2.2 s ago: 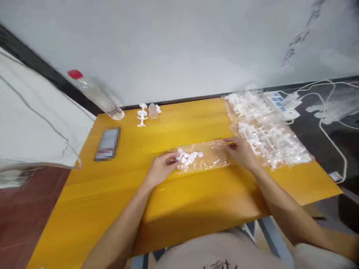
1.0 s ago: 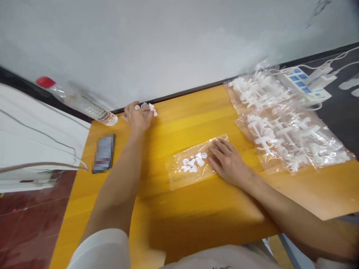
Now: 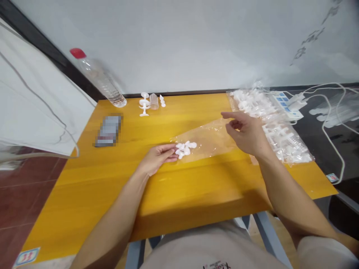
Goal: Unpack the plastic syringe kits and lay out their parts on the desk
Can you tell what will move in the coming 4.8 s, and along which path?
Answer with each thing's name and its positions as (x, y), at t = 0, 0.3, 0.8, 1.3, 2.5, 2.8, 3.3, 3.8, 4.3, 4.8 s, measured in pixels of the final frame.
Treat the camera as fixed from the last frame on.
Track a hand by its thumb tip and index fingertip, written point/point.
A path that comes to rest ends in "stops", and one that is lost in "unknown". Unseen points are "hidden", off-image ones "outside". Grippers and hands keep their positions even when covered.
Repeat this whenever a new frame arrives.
clear plastic bag: (206, 140) (213, 139) (221, 143) (225, 147) (230, 153) (262, 182) (280, 178) (277, 164) stops
small white nozzle tip: hidden hidden hidden hidden hidden hidden hidden (184, 155) (182, 157) (162, 111)
small white nozzle tip: hidden hidden (198, 152) (198, 152) (198, 152) (198, 152) (198, 152) (198, 152) (197, 151) (171, 110)
left hand: (178, 151)/(177, 146) (176, 147)/(173, 144) (192, 148)/(192, 141) (198, 150)/(196, 142) (198, 156)/(197, 145) (199, 156)/(201, 146) (202, 156)/(203, 147) (189, 157)/(188, 139) (182, 160)/(183, 157) (163, 114)/(161, 111)
right hand: (229, 126)/(221, 116) (237, 123)/(232, 114) (248, 131)/(246, 124) (249, 137)/(246, 131) (265, 147)/(271, 130) (289, 178)/(290, 165) (299, 168)/(307, 165) unknown

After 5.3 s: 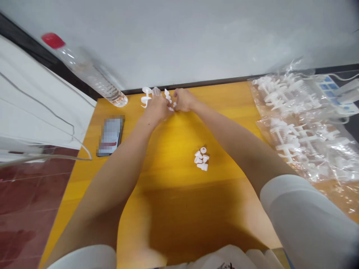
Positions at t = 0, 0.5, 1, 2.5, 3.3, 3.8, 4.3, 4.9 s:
small white nozzle tip: (171, 109) (161, 109) (165, 108) hidden hidden hidden hidden hidden
small white nozzle tip: hidden hidden hidden (197, 154) (177, 128) (167, 113) hidden hidden
small white nozzle tip: hidden (207, 159) (207, 159) (207, 159) (189, 120) (175, 106) (176, 107) hidden
small white nozzle tip: (204, 167) (204, 167) (204, 167) (204, 167) (204, 167) (204, 167) (196, 159) (174, 109)
left hand: (172, 110)/(168, 108) (164, 111)/(162, 106) (165, 111)/(165, 107) (177, 112)/(173, 105) (177, 126)/(178, 124) (170, 114)/(171, 111) (171, 109)/(171, 109) (162, 117)/(161, 112)
right hand: (177, 109)/(174, 100) (167, 103)/(172, 102) (175, 108)/(172, 105) (186, 109)/(184, 107) (192, 121)/(188, 120) (177, 110)/(179, 111) (199, 160)/(200, 164) (172, 114)/(174, 108)

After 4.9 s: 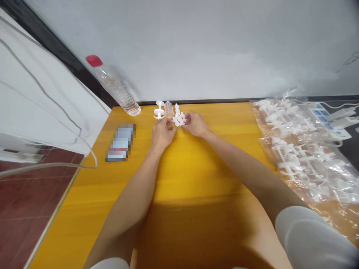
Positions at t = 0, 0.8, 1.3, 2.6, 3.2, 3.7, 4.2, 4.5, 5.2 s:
clear plastic bag: hidden hidden hidden (228, 172) (221, 182) (228, 194) (223, 188) (225, 191) (221, 187)
white syringe plunger: hidden hidden hidden (225, 172) (217, 188) (227, 205) (223, 191) (224, 196) (196, 217)
clear syringe barrel: hidden hidden hidden (233, 159) (233, 185) (251, 211) (239, 193) (240, 197) (233, 214)
left hand: (172, 128)/(172, 124) (187, 119)/(186, 118) (194, 121)/(193, 119) (218, 165)/(216, 156) (207, 179)/(204, 166) (205, 192)/(189, 179) (191, 190)/(183, 190) (210, 203)/(210, 191) unknown
right hand: (182, 126)/(183, 120) (190, 130)/(191, 128) (200, 127)/(200, 123) (313, 215)/(313, 196) (237, 181)/(229, 173) (232, 199)/(225, 178) (226, 199)/(223, 170) (225, 205)/(231, 172) (228, 208)/(237, 164)

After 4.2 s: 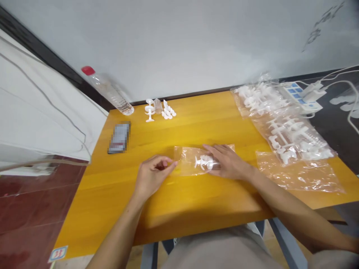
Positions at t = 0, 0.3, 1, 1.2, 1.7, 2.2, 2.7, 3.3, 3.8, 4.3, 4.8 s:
white syringe plunger: (203, 162) (202, 164) (161, 159) (137, 156) (179, 137) (191, 149) (189, 154) (190, 155) (190, 154) (191, 154) (191, 158)
clear syringe barrel: (216, 162) (215, 163) (195, 162) (186, 162) (207, 151) (203, 155) (204, 157) (204, 157) (203, 157) (205, 155) (206, 159)
long white nozzle tip: hidden hidden hidden (206, 164) (221, 159) (214, 161) (215, 160) (215, 161) (216, 161) stops
small white nozzle tip: hidden hidden hidden hidden hidden (122, 155) (127, 153) (144, 143) (191, 98) stops
left hand: (176, 163)/(170, 165) (192, 171)/(193, 164) unknown
right hand: (207, 169)/(202, 145) (206, 173)/(204, 143) (206, 173)/(210, 137) (206, 176)/(210, 138) (211, 164)/(210, 142) (206, 166)/(205, 143) (209, 162)/(204, 147) (210, 164)/(206, 148) (209, 163)/(206, 148) (212, 162)/(207, 147) (210, 165)/(205, 151)

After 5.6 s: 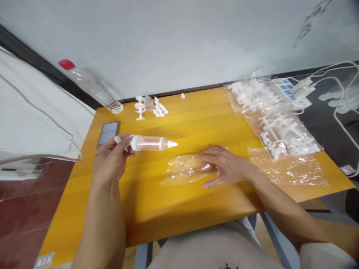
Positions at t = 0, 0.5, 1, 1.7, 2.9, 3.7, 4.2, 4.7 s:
white syringe plunger: (129, 142) (175, 126) (175, 129) (173, 128) (169, 132) (144, 127) (147, 127) (144, 125)
clear syringe barrel: (150, 143) (193, 126) (191, 128) (188, 129) (184, 130) (162, 123) (170, 125) (167, 123)
long white nozzle tip: (173, 144) (206, 124) (204, 126) (202, 126) (198, 125) (184, 94) (178, 98) (184, 100)
left hand: (136, 136)/(135, 137) (187, 128)/(180, 117) (186, 135)/(180, 125) (180, 127)/(177, 126) (174, 124)/(173, 128) (151, 119)/(153, 121) (158, 122)/(160, 121) (155, 119)/(158, 120)
right hand: (204, 180)/(197, 157) (201, 111)/(213, 131) (200, 115)/(210, 132) (201, 116)/(208, 132) (191, 125)/(199, 133) (186, 98)/(186, 97) (177, 100)/(179, 97) (170, 90)/(180, 92)

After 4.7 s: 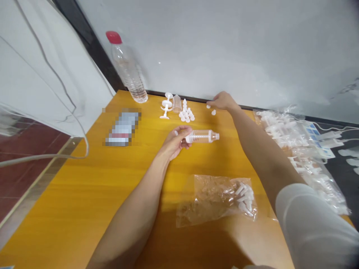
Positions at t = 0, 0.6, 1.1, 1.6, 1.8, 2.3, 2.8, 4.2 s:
clear plastic bag: (217, 199) (217, 199) (217, 199) (217, 199) (217, 199) (217, 199) (217, 199) (222, 182)
white syringe plunger: (186, 136) (192, 133) (201, 112) (199, 109) stops
clear syringe barrel: (203, 137) (224, 118) (208, 110) (207, 108) (207, 109) (209, 108) (211, 110) (211, 110)
left hand: (193, 129)/(189, 128) (187, 124)/(186, 129) (197, 107)/(195, 105) (197, 103)/(196, 101) (198, 103)/(197, 100) (192, 102)/(191, 99) (197, 103)/(195, 100) (209, 191)/(207, 180)
right hand: (207, 99)/(215, 105) (230, 107)/(230, 112) (205, 98)/(210, 100) (202, 96)/(208, 95) (205, 95)/(208, 97) (212, 100)/(211, 108) (219, 97)/(218, 108) (263, 178)/(257, 170)

